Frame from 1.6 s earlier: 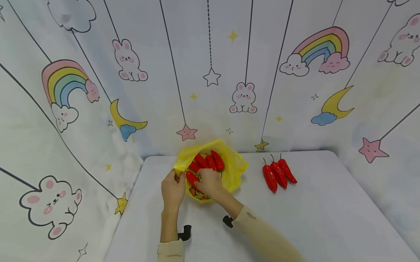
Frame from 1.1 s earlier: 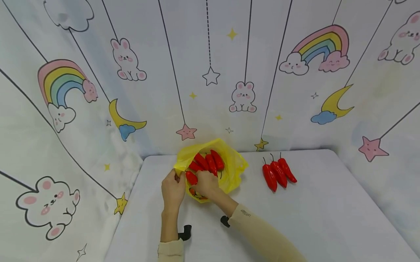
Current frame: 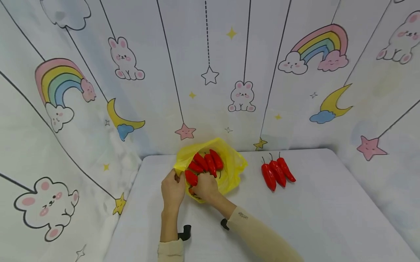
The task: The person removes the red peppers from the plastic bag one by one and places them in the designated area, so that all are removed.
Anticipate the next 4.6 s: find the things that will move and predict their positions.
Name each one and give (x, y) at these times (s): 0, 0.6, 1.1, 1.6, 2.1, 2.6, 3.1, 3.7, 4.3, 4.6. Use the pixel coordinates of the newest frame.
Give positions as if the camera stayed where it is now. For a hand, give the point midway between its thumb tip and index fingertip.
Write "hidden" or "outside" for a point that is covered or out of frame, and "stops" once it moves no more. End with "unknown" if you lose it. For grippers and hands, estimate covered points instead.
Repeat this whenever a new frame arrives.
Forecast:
red pepper: (192, 178) (194, 178) (198, 175) (200, 174) (208, 170) (216, 170) (224, 168) (233, 167) (248, 161) (255, 160)
right hand: (198, 189) (200, 189) (204, 187) (206, 186) (212, 181) (220, 178) (228, 177) (238, 175) (252, 169) (259, 168)

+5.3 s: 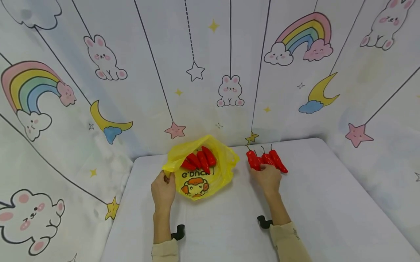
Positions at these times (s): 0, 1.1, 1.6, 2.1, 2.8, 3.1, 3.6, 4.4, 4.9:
red pepper: (253, 160) (255, 165) (255, 166) stops
right hand: (258, 168) (260, 173) (261, 176) (263, 167) (254, 161) (244, 159) (224, 160) (209, 158) (211, 162)

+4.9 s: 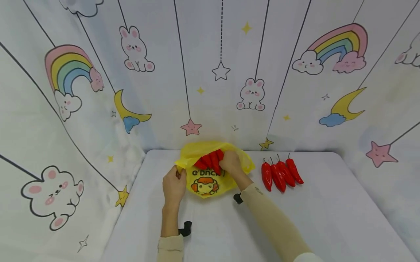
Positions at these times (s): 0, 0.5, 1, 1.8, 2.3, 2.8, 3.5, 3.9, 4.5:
red pepper: (220, 155) (221, 156) (225, 157) (243, 162) (259, 168) (280, 174) (298, 177) (308, 179) (310, 184)
right hand: (224, 164) (225, 166) (231, 157) (249, 153) (269, 156) (284, 158) (298, 162) (306, 164) (307, 172)

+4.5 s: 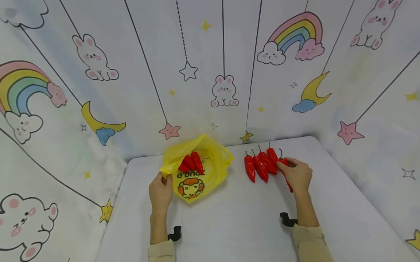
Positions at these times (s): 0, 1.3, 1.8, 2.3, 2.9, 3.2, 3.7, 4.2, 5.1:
red pepper: (285, 171) (286, 180) (281, 185) (275, 183) stops
right hand: (284, 160) (283, 172) (283, 171) (266, 160) (223, 159) (210, 159) (200, 162) stops

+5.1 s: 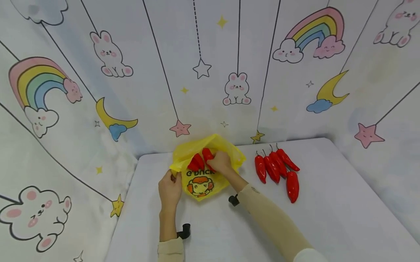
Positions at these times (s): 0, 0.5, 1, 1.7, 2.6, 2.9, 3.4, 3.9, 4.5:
red pepper: (208, 157) (212, 158) (218, 161) (230, 164) (252, 171) (261, 173) (276, 180) (285, 185) (289, 187)
right hand: (211, 163) (214, 159) (220, 162) (233, 165) (256, 173) (265, 176) (281, 181) (291, 187) (292, 192)

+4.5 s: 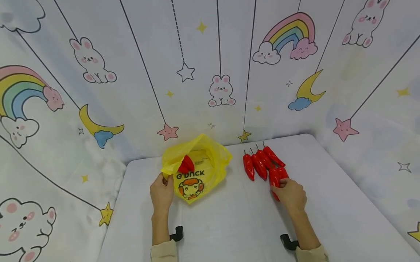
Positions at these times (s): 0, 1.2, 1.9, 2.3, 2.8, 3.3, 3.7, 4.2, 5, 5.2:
red pepper: (189, 163) (189, 163) (189, 163) (186, 160) (186, 161) (187, 161) (190, 160) (196, 160) (208, 164) (211, 166)
right hand: (278, 187) (213, 163) (194, 164) (193, 166) (192, 168) (192, 168) (194, 165) (202, 166) (214, 168) (217, 170)

